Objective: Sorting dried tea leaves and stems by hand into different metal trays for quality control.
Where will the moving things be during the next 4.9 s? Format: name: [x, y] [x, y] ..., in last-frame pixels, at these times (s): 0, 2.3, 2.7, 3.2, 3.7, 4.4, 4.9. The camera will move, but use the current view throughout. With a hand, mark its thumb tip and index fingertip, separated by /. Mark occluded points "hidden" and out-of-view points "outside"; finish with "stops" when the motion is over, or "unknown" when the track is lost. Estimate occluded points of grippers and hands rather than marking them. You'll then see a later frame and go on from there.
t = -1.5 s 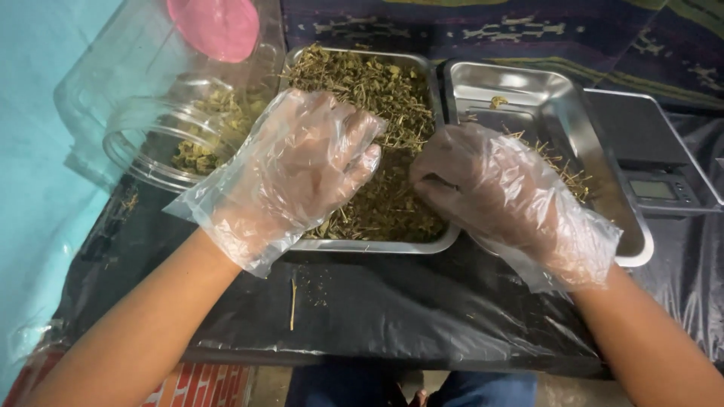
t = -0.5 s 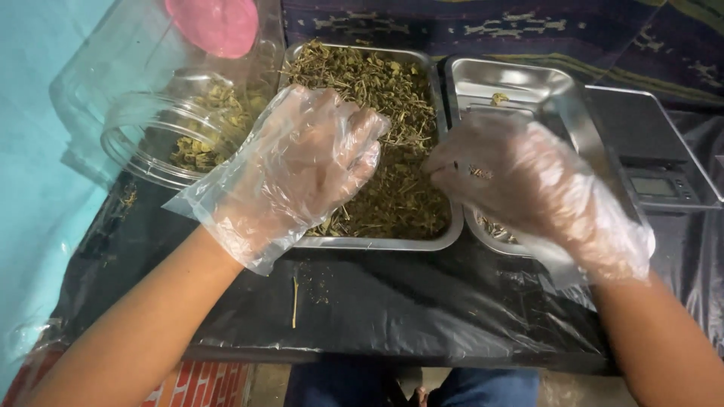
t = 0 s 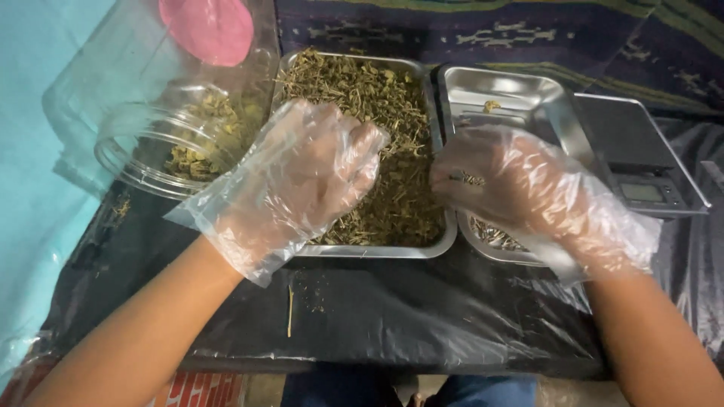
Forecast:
left hand: [296, 104]/[334, 111] [338, 126]/[346, 122] [342, 139]/[339, 137] [329, 135]/[327, 148] [328, 147]/[326, 157] [328, 130]/[346, 118] [328, 123]/[344, 113]
right hand: [437, 188]/[434, 176] [417, 134]/[393, 116] [384, 197]/[359, 146] [382, 142]/[395, 135] [376, 209]/[388, 214] [415, 152]/[409, 150] [405, 157]/[396, 153]

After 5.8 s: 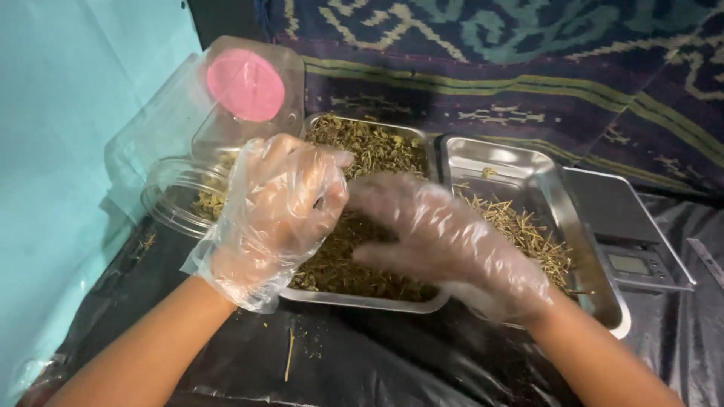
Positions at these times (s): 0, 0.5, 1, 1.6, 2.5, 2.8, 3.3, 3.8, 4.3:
left hand: [336, 177]/[344, 164] [294, 151]/[298, 179] [352, 224]/[363, 196] [357, 186]/[368, 184] [376, 202]/[379, 186] [377, 205]/[388, 186] [372, 214]/[377, 195] [236, 230]/[216, 218] [277, 247]/[270, 246]
right hand: [359, 252]/[340, 193] [392, 206]/[381, 188] [388, 223]/[382, 219] [368, 218]/[374, 223] [381, 198]/[386, 207] [396, 199]/[392, 198] [409, 204]/[408, 202] [393, 257]/[392, 246] [381, 256]/[387, 244]

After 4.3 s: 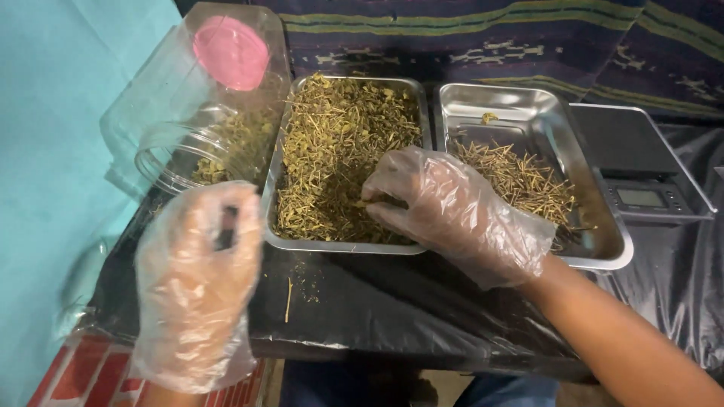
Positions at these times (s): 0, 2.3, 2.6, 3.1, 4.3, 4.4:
left hand: [253, 199]/[246, 199] [284, 97]/[308, 99] [309, 152]/[325, 144] [290, 110]/[272, 147] [325, 133]/[350, 149] [358, 148]/[351, 150]
right hand: [366, 207]/[371, 195] [401, 174]/[396, 165] [398, 178]/[391, 159] [368, 200]/[351, 161] [465, 145]/[443, 179] [397, 208]/[407, 224]

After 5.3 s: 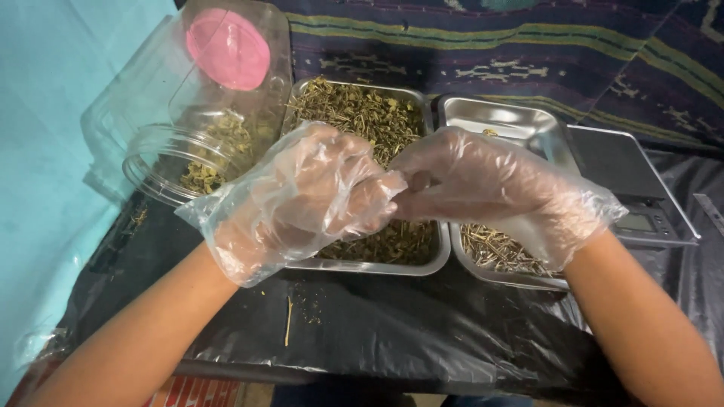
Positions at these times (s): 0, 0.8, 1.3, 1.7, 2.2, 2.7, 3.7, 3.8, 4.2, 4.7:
left hand: [329, 162]/[332, 158] [373, 162]/[374, 157] [366, 156]/[366, 159] [301, 224]/[312, 179] [190, 179]/[193, 180] [183, 258]/[218, 190] [369, 180]/[335, 198] [366, 189]/[354, 186] [349, 201]/[326, 201] [354, 193]/[304, 180]
right hand: [394, 205]/[391, 211] [395, 147]/[396, 147] [394, 134]/[392, 139] [392, 137]/[397, 149] [386, 214]/[385, 235] [383, 214]/[393, 219] [402, 256]/[371, 184] [405, 246]/[363, 175] [402, 183]/[364, 136] [386, 182]/[386, 178]

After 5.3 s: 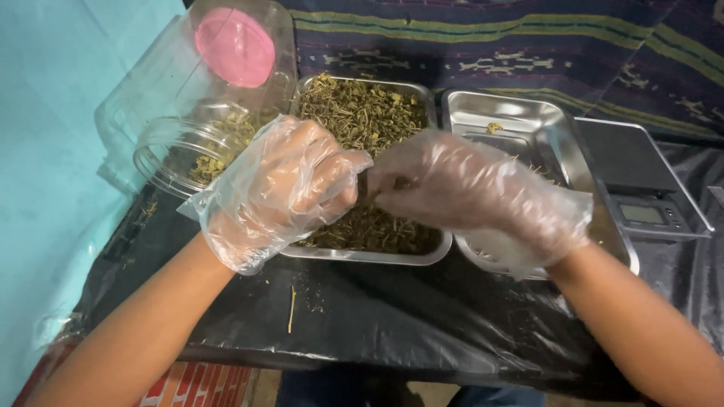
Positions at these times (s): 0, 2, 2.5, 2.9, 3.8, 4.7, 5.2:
left hand: [363, 177]/[334, 190] [355, 160]/[364, 154] [386, 208]/[392, 170] [384, 181]/[386, 148] [322, 181]/[352, 161] [172, 240]/[211, 180] [394, 116]/[387, 117]
right hand: [376, 193]/[374, 201] [426, 203]/[411, 207] [399, 179]/[402, 192] [388, 173]/[389, 179] [390, 163]/[389, 178] [379, 196]/[382, 202] [379, 202]/[387, 217]

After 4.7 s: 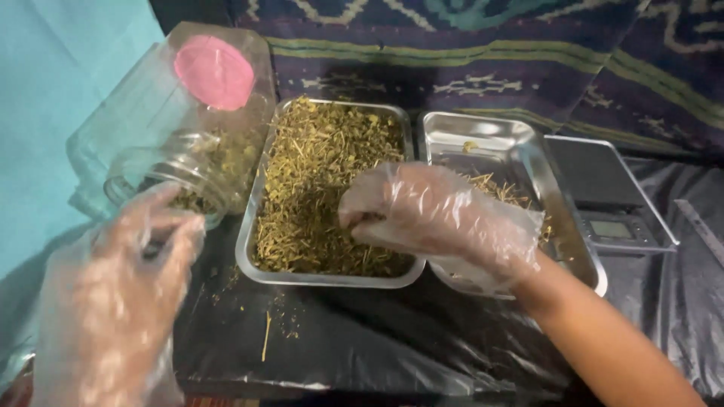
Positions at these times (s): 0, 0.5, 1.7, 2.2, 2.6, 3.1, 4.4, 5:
dried tea leaf sprig: hidden hidden [367, 180] [359, 215] hidden hidden hidden hidden
left hand: [147, 265]/[188, 204] [359, 144]/[354, 144] [355, 179]/[356, 161] [331, 219]/[344, 219] [183, 260]/[188, 226] [228, 244]/[223, 219] [171, 254]/[190, 212] [371, 224]/[385, 158]
right hand: [353, 218]/[357, 223] [354, 223]/[361, 238] [394, 147]/[426, 152] [368, 180]/[357, 183] [367, 178]/[355, 180] [371, 203]/[374, 207] [365, 193]/[368, 196] [357, 253]/[362, 204]

